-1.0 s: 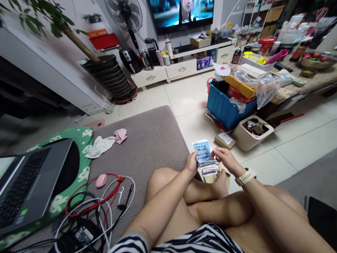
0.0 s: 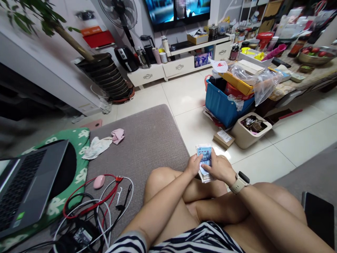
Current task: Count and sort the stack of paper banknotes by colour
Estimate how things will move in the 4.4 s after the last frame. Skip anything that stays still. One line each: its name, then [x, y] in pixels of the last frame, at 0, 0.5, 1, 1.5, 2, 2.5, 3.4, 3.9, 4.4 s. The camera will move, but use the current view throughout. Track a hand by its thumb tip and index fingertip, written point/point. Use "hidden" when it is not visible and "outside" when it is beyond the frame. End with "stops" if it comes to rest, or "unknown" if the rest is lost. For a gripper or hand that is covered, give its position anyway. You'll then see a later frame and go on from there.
stack of paper banknotes: [205, 163] [204, 160] [206, 161] [207, 161] [207, 160] [204, 158] stops
left hand: [204, 155]/[206, 157] [200, 151]/[202, 152] [204, 154]/[204, 153] [201, 151]/[204, 153] [201, 151]/[204, 153] [197, 148]/[201, 150] [197, 149]/[199, 150] [202, 154]/[203, 152] [197, 149]/[201, 150]
right hand: [203, 165]/[210, 150] [207, 153]/[209, 151] [208, 150]/[213, 154] [208, 150]/[213, 154] [208, 149]/[213, 151] [208, 151]/[212, 151] [208, 152]/[209, 157] stops

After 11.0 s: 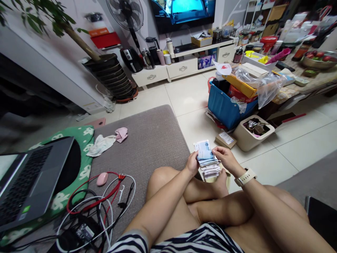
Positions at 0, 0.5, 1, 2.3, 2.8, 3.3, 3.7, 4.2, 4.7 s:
stack of paper banknotes: [207, 160] [207, 159] [207, 160] [208, 171] [209, 171] [206, 163] stops
left hand: [201, 150]/[204, 151] [202, 151]/[203, 152] [206, 155]/[204, 155] [205, 162]/[206, 163] [204, 161]/[205, 162] [198, 153]/[201, 155] [202, 156]/[201, 157] [200, 156]/[202, 157] [198, 155]/[201, 156]
right hand: [212, 151]/[213, 156] [211, 151]/[213, 157] [212, 150]/[215, 155] [213, 161]/[216, 167] [212, 160]/[215, 163] [211, 155]/[213, 159] [212, 152]/[215, 157] [211, 154]/[214, 158] [210, 155]/[212, 159]

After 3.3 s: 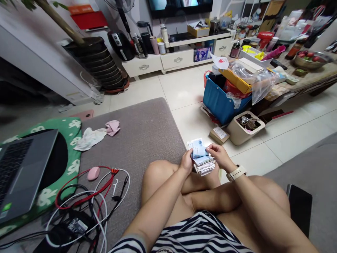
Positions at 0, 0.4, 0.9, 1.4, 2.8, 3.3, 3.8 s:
left hand: [194, 147]/[196, 149] [197, 150]/[196, 150] [196, 149]/[197, 151] [194, 149]/[196, 150] [194, 149]/[195, 152] [196, 150]/[197, 149] [199, 153]/[199, 149]

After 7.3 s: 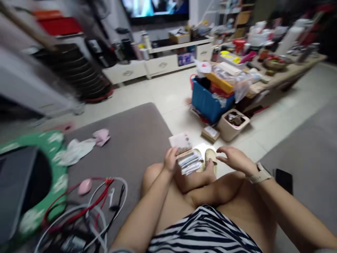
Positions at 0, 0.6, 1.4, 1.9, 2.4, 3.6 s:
stack of paper banknotes: hidden [193, 151] [195, 164] [193, 226] hidden outside
right hand: [216, 158]/[215, 154] [198, 141]/[199, 147] [197, 156]/[200, 158] [194, 220]/[202, 209] unknown

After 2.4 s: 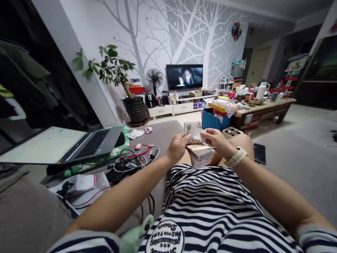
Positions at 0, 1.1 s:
stack of paper banknotes: [198, 145] [188, 174]
left hand: [194, 137]/[194, 138] [184, 167]/[186, 164]
right hand: [200, 132]/[205, 138] [193, 168]/[197, 173]

